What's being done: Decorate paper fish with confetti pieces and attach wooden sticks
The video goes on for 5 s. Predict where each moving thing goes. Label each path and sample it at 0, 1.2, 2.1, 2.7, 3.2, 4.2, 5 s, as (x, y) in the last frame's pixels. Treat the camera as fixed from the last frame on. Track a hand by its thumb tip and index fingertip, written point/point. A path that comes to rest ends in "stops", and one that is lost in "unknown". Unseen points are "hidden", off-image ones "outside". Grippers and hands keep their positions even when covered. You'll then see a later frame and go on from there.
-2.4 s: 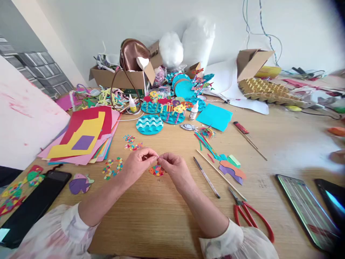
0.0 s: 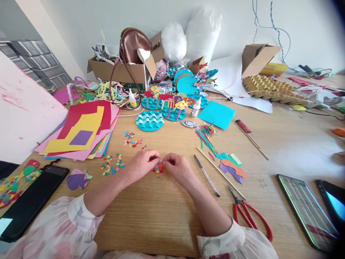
left hand: (158, 159)/(159, 162) (150, 171)/(158, 168) (150, 171)/(156, 170) (151, 174)/(157, 170) (151, 175)/(157, 170) (147, 170)/(156, 169) (145, 167)/(155, 169)
right hand: (165, 163)/(162, 166) (161, 167)/(159, 170) (163, 168)/(157, 168) stops

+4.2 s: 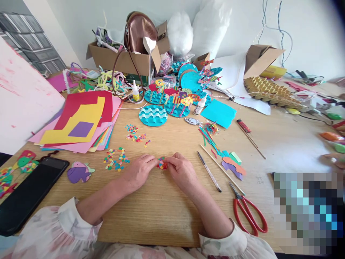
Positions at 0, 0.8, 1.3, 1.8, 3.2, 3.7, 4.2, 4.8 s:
left hand: (151, 165)/(160, 164) (149, 162)/(159, 164) (137, 149)/(141, 146) (119, 129)/(123, 125) (133, 136)/(133, 138) (133, 136)/(132, 137) (134, 135)/(136, 138) (135, 139)/(137, 141)
right hand: (169, 163)/(161, 164) (168, 164)/(160, 164) (194, 174)/(184, 171) (170, 190)/(161, 195) (185, 168)/(177, 168) (186, 164)/(179, 164) (184, 164)/(177, 164) (183, 164)/(175, 165)

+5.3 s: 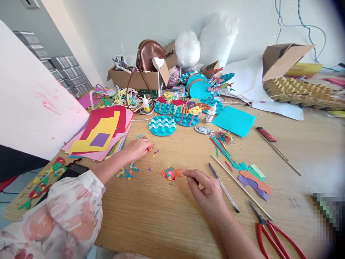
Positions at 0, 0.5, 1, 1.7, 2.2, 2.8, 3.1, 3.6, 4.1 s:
small red confetti piece: hidden hidden (150, 146) (164, 164) (169, 165) (173, 166) stops
left hand: (146, 148)/(148, 150) (146, 148)/(147, 149) (145, 146)/(146, 148) (163, 165)/(162, 165) (169, 166)/(168, 168) (170, 167)/(170, 170) (169, 168)/(171, 172) (168, 169)/(170, 174) (168, 168)/(170, 171)
right hand: (190, 177)/(182, 177) (190, 177)/(182, 177) (190, 177)/(182, 176) (174, 169)/(169, 171) (172, 168)/(171, 172) (177, 168)/(175, 170) (178, 169)/(175, 173) stops

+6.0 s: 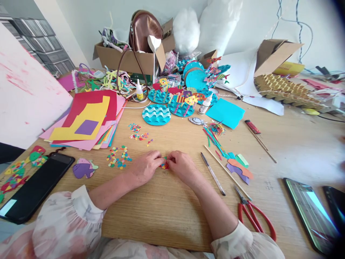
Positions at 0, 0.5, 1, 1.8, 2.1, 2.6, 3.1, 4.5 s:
left hand: (158, 162)/(165, 164) (159, 161)/(164, 164) (158, 161)/(164, 164) (155, 161)/(163, 165) (156, 161)/(163, 165) (155, 162)/(163, 164) (154, 162)/(164, 163) (133, 135)/(137, 136)
right hand: (170, 161)/(167, 163) (171, 161)/(167, 163) (172, 162)/(166, 165) (172, 162)/(165, 166) (173, 162)/(165, 164) (173, 161)/(166, 164) (175, 158)/(169, 160) (175, 156)/(170, 158)

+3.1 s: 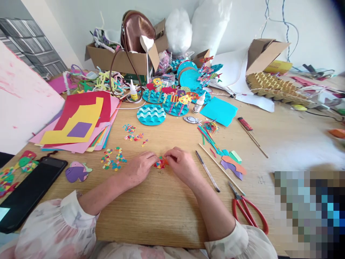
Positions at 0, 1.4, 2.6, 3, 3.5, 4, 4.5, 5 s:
left hand: (149, 162)/(160, 163) (128, 136)/(131, 137) (129, 134)/(131, 138) (129, 134)/(131, 134) (130, 134)/(131, 132) (128, 135)/(129, 132) (132, 129)/(129, 132) (137, 139)/(135, 136)
right hand: (170, 157)/(163, 160) (170, 155)/(165, 157) (171, 156)/(165, 157) (171, 156)/(165, 157) (171, 157)/(164, 158) (154, 147)/(148, 149) (149, 144)/(146, 146) (166, 145)/(162, 147)

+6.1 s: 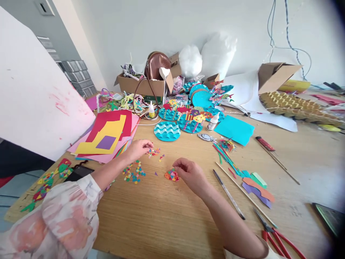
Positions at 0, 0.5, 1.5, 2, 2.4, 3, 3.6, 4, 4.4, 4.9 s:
left hand: (150, 150)/(153, 148) (150, 152)/(154, 152) (146, 153)/(148, 154) (146, 150)/(147, 151) (147, 150)/(148, 152) (147, 150)/(148, 152) (144, 142)/(147, 145) (144, 155)/(146, 158) (144, 149)/(144, 153) (148, 153)/(152, 153)
right hand: (177, 169)/(173, 170) (185, 167)/(180, 167) (193, 170)/(189, 172) stops

